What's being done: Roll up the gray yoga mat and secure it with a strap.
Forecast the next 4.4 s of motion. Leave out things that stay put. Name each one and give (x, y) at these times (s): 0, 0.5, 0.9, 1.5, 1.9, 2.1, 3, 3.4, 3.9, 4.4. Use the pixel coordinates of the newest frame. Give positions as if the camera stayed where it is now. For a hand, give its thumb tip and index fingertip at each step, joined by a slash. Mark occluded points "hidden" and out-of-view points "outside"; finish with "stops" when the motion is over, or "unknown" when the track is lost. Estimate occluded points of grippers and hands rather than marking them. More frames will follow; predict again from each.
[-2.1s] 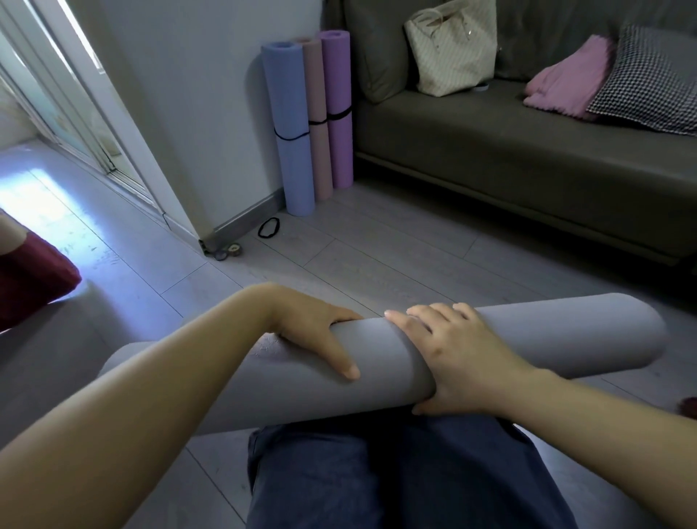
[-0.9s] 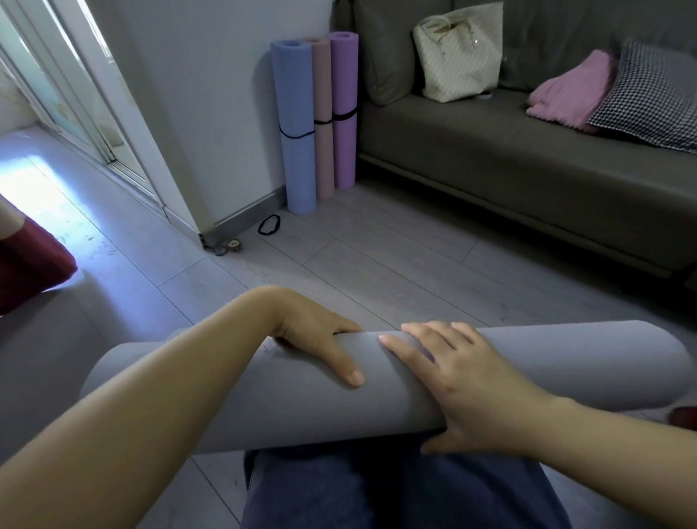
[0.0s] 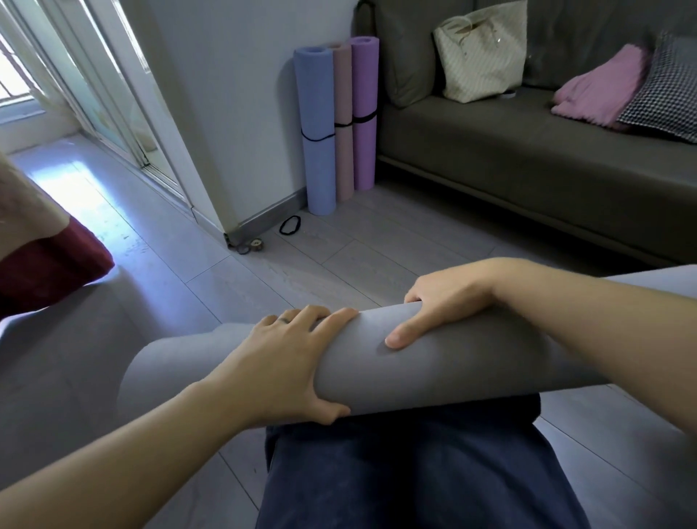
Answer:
gray yoga mat: (387, 360) (387, 381) (401, 362) (386, 352) (396, 376) (397, 355) (390, 391) (390, 355) (389, 353) (391, 362)
left hand: (356, 411)/(360, 304) (360, 421)/(378, 336) (366, 363)/(372, 318) (361, 404)/(365, 289) (366, 418)/(374, 338) (359, 370)/(365, 330) (361, 448)/(393, 334) (347, 395)/(371, 353) (373, 341)/(385, 300) (382, 430)/(395, 333)
right hand: (389, 347)/(410, 341) (397, 355)/(407, 345) (410, 426)/(387, 315) (428, 398)/(374, 302) (434, 419)/(389, 323) (409, 420)/(385, 296) (432, 457)/(379, 346) (416, 423)/(383, 311) (410, 413)/(376, 308) (422, 407)/(381, 348)

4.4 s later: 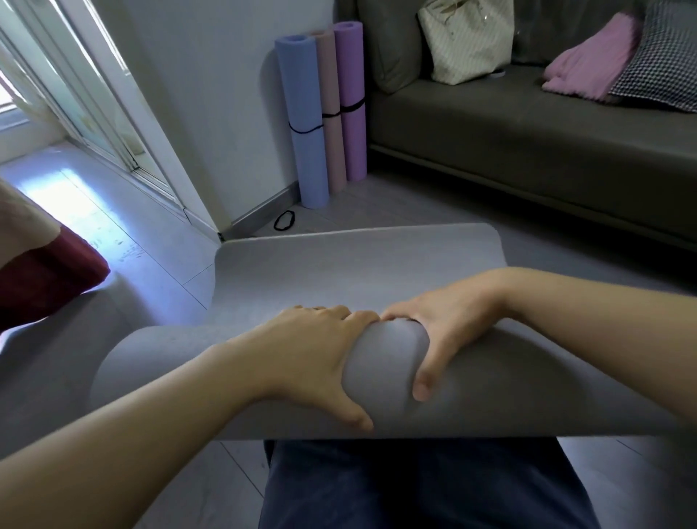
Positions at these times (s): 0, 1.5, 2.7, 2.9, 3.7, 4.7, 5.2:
gray yoga mat: (383, 351) (397, 381) (385, 329) (385, 317) (394, 358) (388, 298) (377, 127)
left hand: (377, 419)/(387, 322) (382, 443)/(403, 364) (389, 354)/(379, 263) (381, 356)/(379, 260) (378, 382)/(389, 304) (363, 315)/(365, 323) (322, 122)/(358, 133)
right hand: (416, 394)/(374, 338) (442, 439)/(391, 363) (400, 406)/(391, 292) (401, 377)/(383, 264) (417, 390)/(376, 307) (393, 325)/(379, 259) (392, 172)/(407, 139)

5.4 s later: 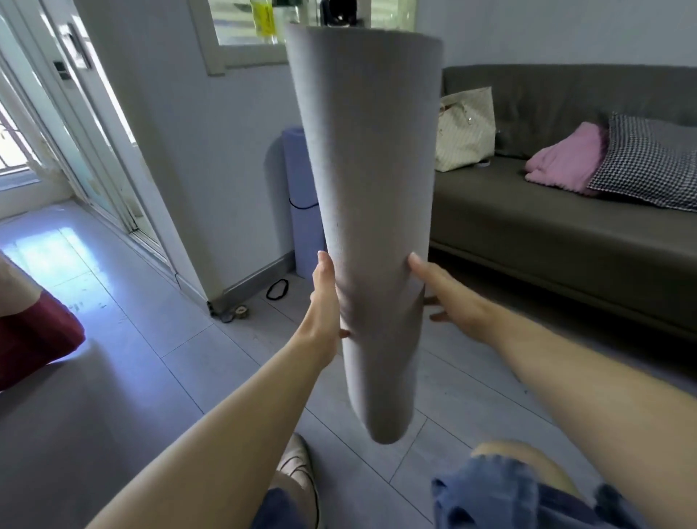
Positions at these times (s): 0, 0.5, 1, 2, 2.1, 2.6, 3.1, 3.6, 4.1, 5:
gray yoga mat: (374, 251) (378, 295) (381, 300) (380, 318) (377, 319) (369, 328) (366, 346) (376, 338) (391, 347) (372, 351)
left hand: (323, 244)/(342, 255) (337, 285)/(342, 293) (342, 275)/(347, 266) (339, 249)/(349, 252) (340, 251)/(349, 250) (365, 273)/(354, 272) (378, 287)/(360, 289) (399, 280)/(383, 294) (390, 311)/(398, 297) (368, 320)/(375, 260)
right hand: (407, 257)/(399, 270) (422, 277)/(397, 310) (423, 269)/(415, 259) (405, 249)/(402, 268) (402, 260)/(402, 264) (392, 286)/(387, 285) (380, 307)/(378, 309) (391, 296)/(387, 310) (391, 297)/(376, 268) (398, 284)/(363, 279)

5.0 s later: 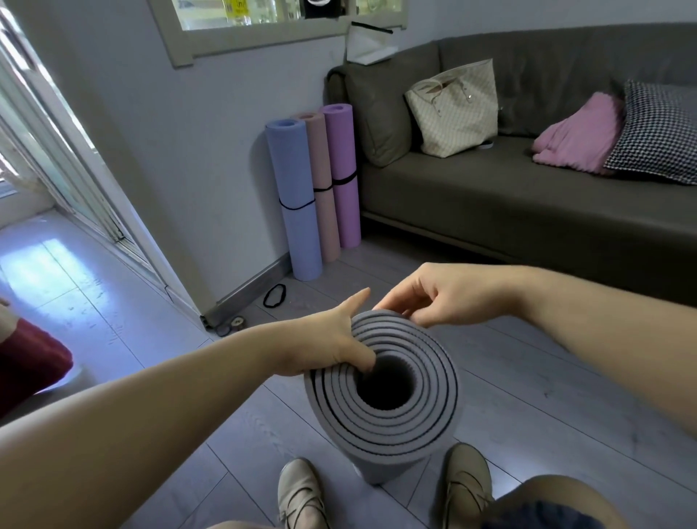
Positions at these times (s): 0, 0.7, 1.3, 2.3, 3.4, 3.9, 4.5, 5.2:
gray yoga mat: (383, 412) (385, 407) (387, 410) (403, 389) (400, 386) (405, 395) (325, 242) (313, 263)
left hand: (376, 374)/(379, 289) (378, 340)/(389, 279) (371, 324)/(373, 287) (373, 275)/(369, 256) (406, 342)/(394, 337) (393, 326)/(381, 313) (257, 278)/(259, 271) (237, 258)/(241, 257)
right hand: (411, 325)/(367, 322) (412, 305)/(397, 305) (435, 344)/(397, 295) (411, 360)/(395, 321) (399, 327)/(418, 288) (405, 336)/(417, 284) (318, 262)/(306, 245) (280, 271)/(284, 258)

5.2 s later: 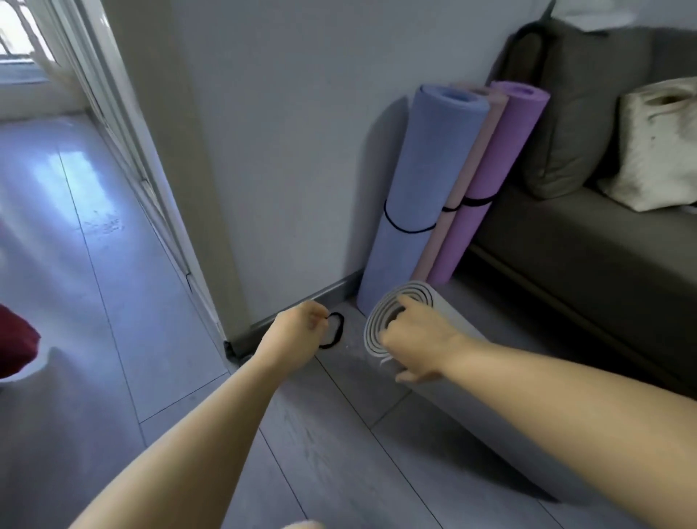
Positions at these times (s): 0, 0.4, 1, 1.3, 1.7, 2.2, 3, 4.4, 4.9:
gray yoga mat: (468, 387) (413, 365) (424, 373) (448, 367) (494, 316) (513, 325) (619, 353) (640, 368) (667, 383)
black elastic strap: (332, 329) (332, 329) (326, 337) (347, 336) (442, 217) (520, 207) (640, 260) (652, 301) (648, 397)
left hand: (321, 318)/(327, 313) (317, 343)/(318, 341) (323, 353)/(325, 347) (350, 325)/(353, 331) (449, 231)/(453, 233) (524, 245)/(543, 192) (621, 309)/(649, 219) (655, 354)/(652, 283) (665, 393)/(673, 316)
right hand: (395, 373)/(405, 346) (369, 341)/(368, 333) (366, 348)/(367, 340) (381, 344)/(377, 328) (453, 265)/(464, 241) (521, 232)/(540, 221) (641, 279)/(696, 268) (671, 242)/(673, 231) (597, 246)/(590, 249)

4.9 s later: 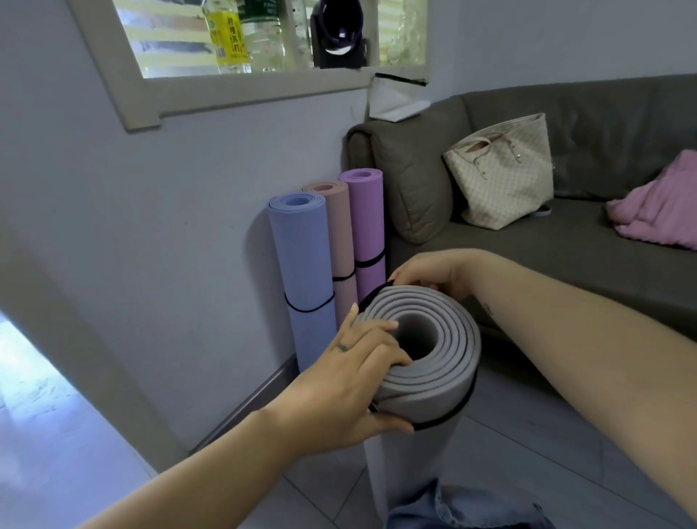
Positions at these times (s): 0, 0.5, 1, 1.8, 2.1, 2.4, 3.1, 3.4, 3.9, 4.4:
gray yoga mat: (414, 409) (395, 397) (412, 398) (410, 398) (409, 395) (412, 398) (396, 404) (392, 399) (385, 402) (374, 409)
black elastic strap: (441, 417) (406, 380) (431, 379) (413, 381) (398, 377) (398, 377) (391, 389) (387, 383) (399, 367) (390, 373)
left hand: (415, 417)/(407, 353) (383, 381)/(374, 325) (417, 376)/(405, 317) (408, 358)/(397, 292) (376, 281)/(378, 288) (378, 274)/(363, 296) (351, 348)/(353, 355) (336, 285)/(340, 268) (412, 327)/(393, 287) (390, 339)/(381, 303)
right hand: (390, 300)/(389, 303) (431, 329)/(443, 325) (456, 332)/(452, 333) (402, 358)/(405, 312) (407, 367)/(412, 319) (413, 371)/(421, 323) (399, 356)/(404, 315) (392, 354)/(396, 310) (430, 323)/(426, 331) (420, 343)/(420, 349)

